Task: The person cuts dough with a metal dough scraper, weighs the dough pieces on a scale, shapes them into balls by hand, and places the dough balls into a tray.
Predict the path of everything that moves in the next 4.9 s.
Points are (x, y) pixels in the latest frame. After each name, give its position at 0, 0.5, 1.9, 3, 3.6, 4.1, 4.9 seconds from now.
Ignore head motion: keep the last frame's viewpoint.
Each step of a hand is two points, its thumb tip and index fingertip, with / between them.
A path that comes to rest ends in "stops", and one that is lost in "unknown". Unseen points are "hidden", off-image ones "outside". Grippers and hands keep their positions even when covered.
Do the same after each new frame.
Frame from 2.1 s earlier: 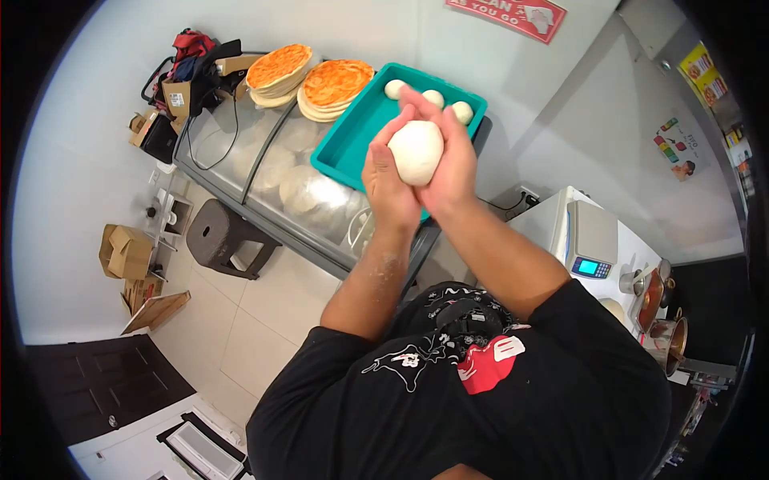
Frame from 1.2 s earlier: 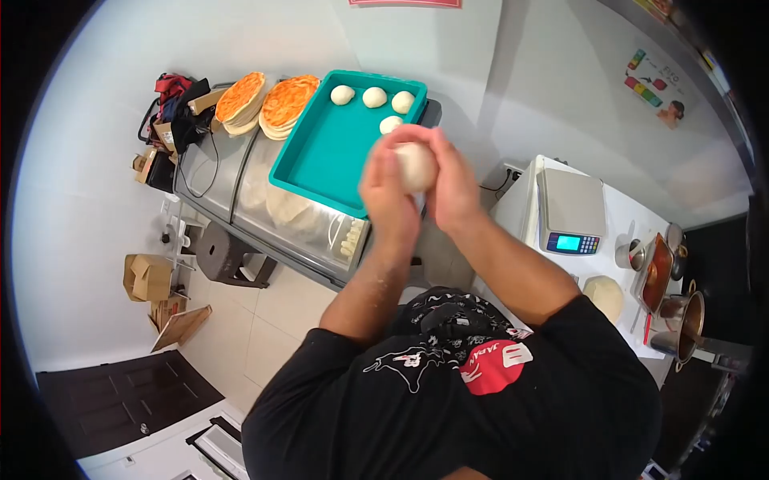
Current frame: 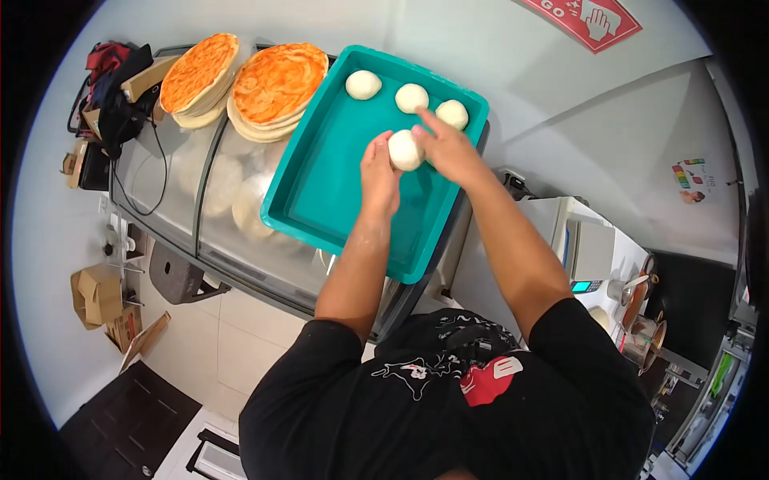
portion of pale dough: hidden hidden hidden (576, 311) (606, 241) stops
metal dough scraper: hidden (591, 327) (589, 342) (595, 340) (606, 347) (594, 338) (594, 357)
small dough scrap: hidden hidden hidden hidden hidden (569, 329) (598, 267)
left hand: (377, 137)/(392, 131) (420, 124)/(418, 108) (582, 341)/(588, 331) (592, 311)/(590, 298) (593, 330)/(602, 323) (577, 336)/(580, 331) (602, 286)/(605, 282)
right hand: (418, 129)/(421, 119) (535, 197)/(528, 187) (590, 350)/(595, 342) (596, 353)/(604, 344) (608, 352)/(613, 343) (590, 346)/(597, 335) (597, 368)/(604, 357)

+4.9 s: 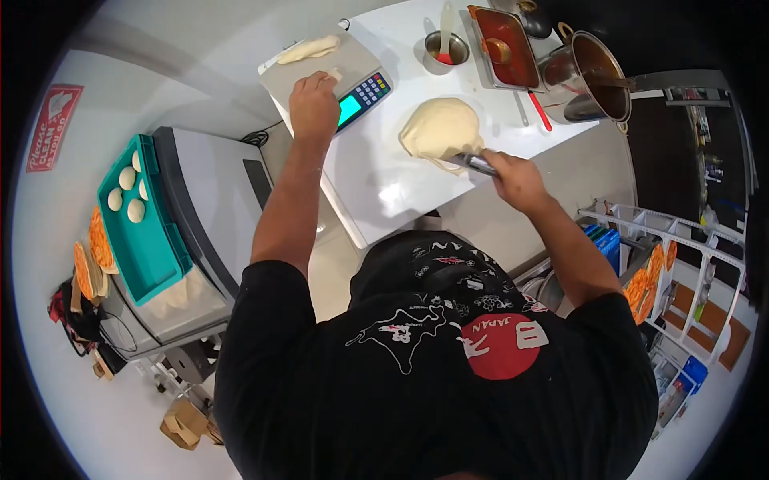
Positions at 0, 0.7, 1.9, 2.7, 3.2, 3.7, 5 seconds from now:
metal dough scraper: (470, 162) (443, 150) (397, 133) (485, 152) (440, 164) (434, 121) (452, 137)
left hand: (335, 89)/(336, 81) (410, 183)/(403, 174) (400, 156)/(397, 151) (419, 149)/(412, 129) (412, 171)/(411, 165) (323, 114)/(322, 108) (317, 101)/(315, 96)
right hand: (494, 173)/(483, 150) (462, 154)/(459, 131) (417, 147)/(416, 126) (502, 158)/(507, 138) (463, 172)/(462, 150) (448, 124)/(453, 100) (468, 140)/(470, 117)

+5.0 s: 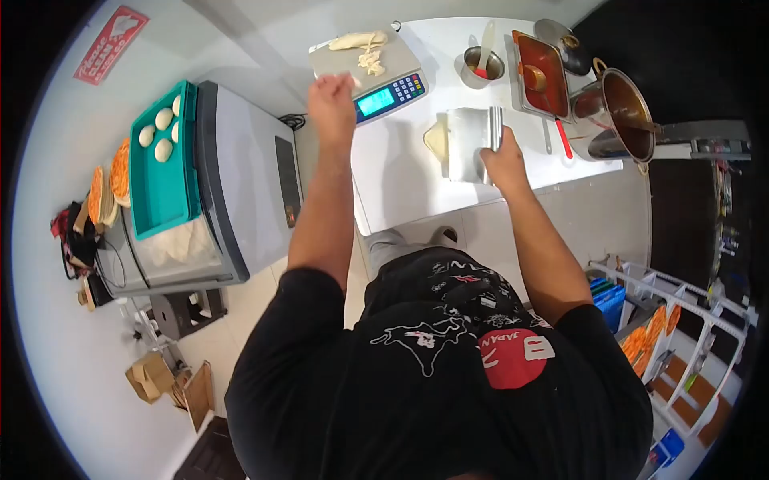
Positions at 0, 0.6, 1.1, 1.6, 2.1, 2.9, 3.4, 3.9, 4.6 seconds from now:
portion of pale dough: (358, 41) (358, 41) (358, 41) (358, 41) (359, 38) (299, 39) (378, 49) (339, 109) (239, 247)
metal dough scraper: (473, 145) (455, 143) (427, 132) (477, 136) (389, 152) stops
small dough scrap: (375, 68) (375, 68) (375, 68) (375, 68) (375, 68) (374, 37) hidden hidden hidden
left hand: (353, 82)/(353, 77) (430, 142)/(433, 130) (419, 153)/(419, 147) (427, 159)/(437, 151) (359, 49)/(354, 32) (318, 27)/(306, 38) (376, 15)/(364, 31) (279, 87)/(289, 78) (171, 292)/(208, 263)
right hand: (486, 148)/(493, 127) (469, 152)/(478, 133) (441, 143)/(443, 128) (488, 152)/(499, 128) (373, 98)/(376, 76) (367, 33)/(363, 32) (397, 11)/(377, 18) (370, 27)/(328, 43) (197, 154)/(195, 158)

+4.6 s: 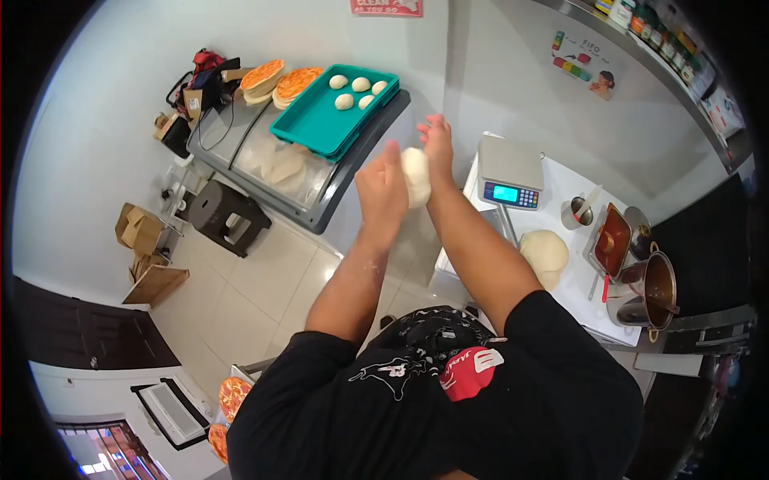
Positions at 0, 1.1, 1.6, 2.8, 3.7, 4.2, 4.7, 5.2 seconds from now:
portion of pale dough: (415, 176) (396, 152) (424, 132) (436, 115) (321, 90) (300, 94) (319, 98) (321, 97)
left hand: (391, 141)/(406, 160) (371, 119)/(381, 133) (414, 97)/(415, 99) (456, 124)/(432, 97) (293, 76)/(308, 71) (280, 93)/(291, 91) (309, 97)/(309, 103) (313, 96)/(311, 96)
right hand: (441, 117)/(427, 118) (404, 129)/(395, 132) (449, 104)/(420, 103) (468, 103)/(430, 94) (334, 72)/(326, 71) (303, 81)/(308, 83) (328, 94)/(333, 85) (335, 96)/(343, 87)

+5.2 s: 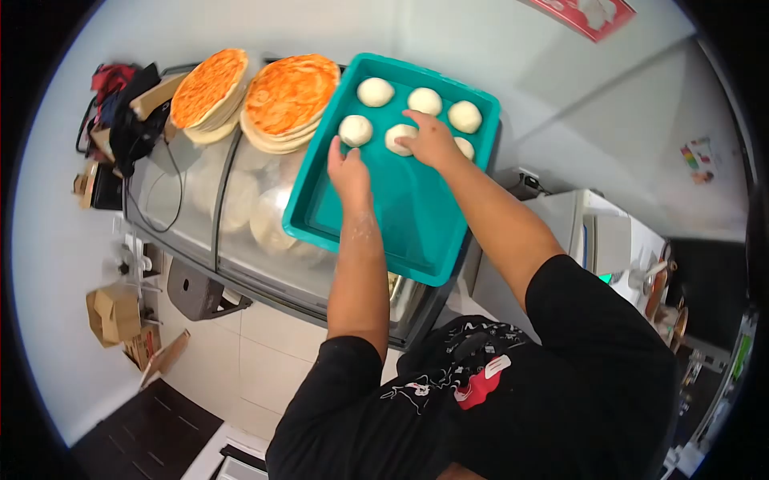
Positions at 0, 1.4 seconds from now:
round dough ball: (400, 140) (588, 251)
left hand: (356, 146)/(342, 136) (607, 336)/(615, 319)
right hand: (398, 140)/(408, 118) (626, 337)/(635, 328)

